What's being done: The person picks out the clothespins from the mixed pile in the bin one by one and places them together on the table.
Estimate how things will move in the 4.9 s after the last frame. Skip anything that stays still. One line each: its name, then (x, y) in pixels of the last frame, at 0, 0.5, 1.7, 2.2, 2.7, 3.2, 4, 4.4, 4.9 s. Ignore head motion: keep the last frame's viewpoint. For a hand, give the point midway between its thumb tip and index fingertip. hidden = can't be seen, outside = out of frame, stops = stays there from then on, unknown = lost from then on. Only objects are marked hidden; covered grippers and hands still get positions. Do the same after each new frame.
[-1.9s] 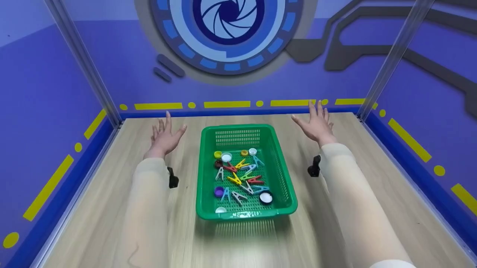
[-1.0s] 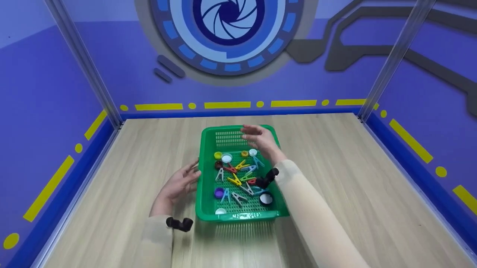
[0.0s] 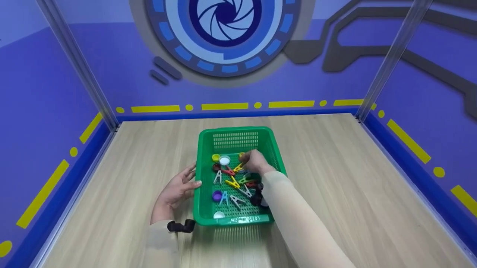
yellow clothespin: (238, 168) (239, 169) (237, 157) (258, 132) (295, 151) (294, 157) stops
right hand: (245, 166) (245, 168) (243, 160) (264, 138) (296, 155) (295, 160) (299, 159) (306, 141) (270, 125)

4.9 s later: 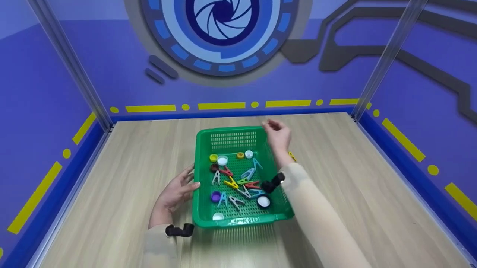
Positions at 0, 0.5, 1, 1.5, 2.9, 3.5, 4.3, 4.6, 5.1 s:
sky blue clothespin: (256, 164) hidden hidden hidden (305, 138) (305, 156) stops
right hand: (269, 125) (251, 154) (252, 162) (249, 164) (308, 141) (307, 158) (305, 160) (310, 157) (302, 128)

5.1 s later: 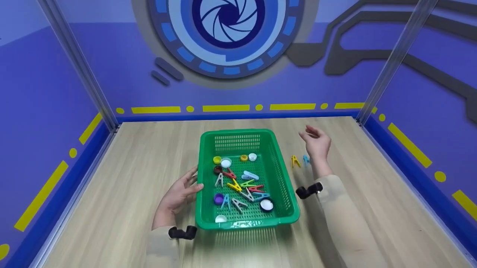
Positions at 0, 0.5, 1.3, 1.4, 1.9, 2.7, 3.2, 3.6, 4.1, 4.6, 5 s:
pale lavender-blue clothespin: (250, 176) (250, 176) (250, 176) (250, 176) (242, 167) (265, 138) (309, 144) (324, 155) (321, 159) stops
right hand: (306, 131) (259, 125) (244, 175) (245, 178) (244, 168) (268, 137) (313, 148) (326, 159) (324, 164) (323, 165) (327, 158)

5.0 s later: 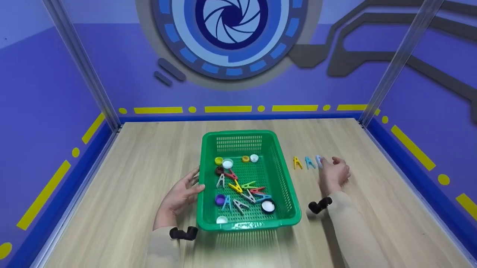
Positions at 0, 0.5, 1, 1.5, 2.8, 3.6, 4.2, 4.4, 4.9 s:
lime green clothespin: (249, 185) (249, 185) (249, 185) (249, 185) (239, 185) (235, 182) (250, 157) (262, 151) (315, 142)
right hand: (329, 160) (302, 131) (253, 140) (248, 173) (248, 190) (244, 186) (255, 161) (269, 155) (317, 147)

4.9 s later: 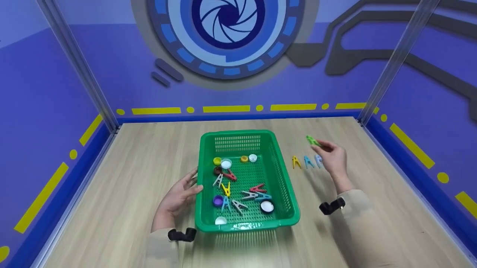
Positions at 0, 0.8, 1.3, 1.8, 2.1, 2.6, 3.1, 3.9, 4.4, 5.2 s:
lime green clothespin: (313, 141) (333, 158) stops
red clothespin: (230, 176) (230, 176) (230, 176) (230, 176) (230, 176) (230, 176) (230, 176) (233, 182) (235, 188) (236, 178)
right hand: (316, 146) (335, 161) (334, 163) (336, 157) (330, 140) (274, 118) (232, 143) (233, 176) (235, 186) (240, 176)

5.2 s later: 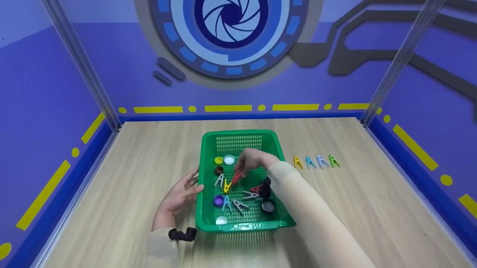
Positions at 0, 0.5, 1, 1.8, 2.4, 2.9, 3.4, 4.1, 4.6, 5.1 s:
red clothespin: (237, 178) (246, 152) (297, 150) (304, 178) stops
right hand: (241, 176) (252, 155) (301, 155) (304, 184) (303, 185) (304, 185) (310, 158) (233, 156) (233, 182) (231, 186)

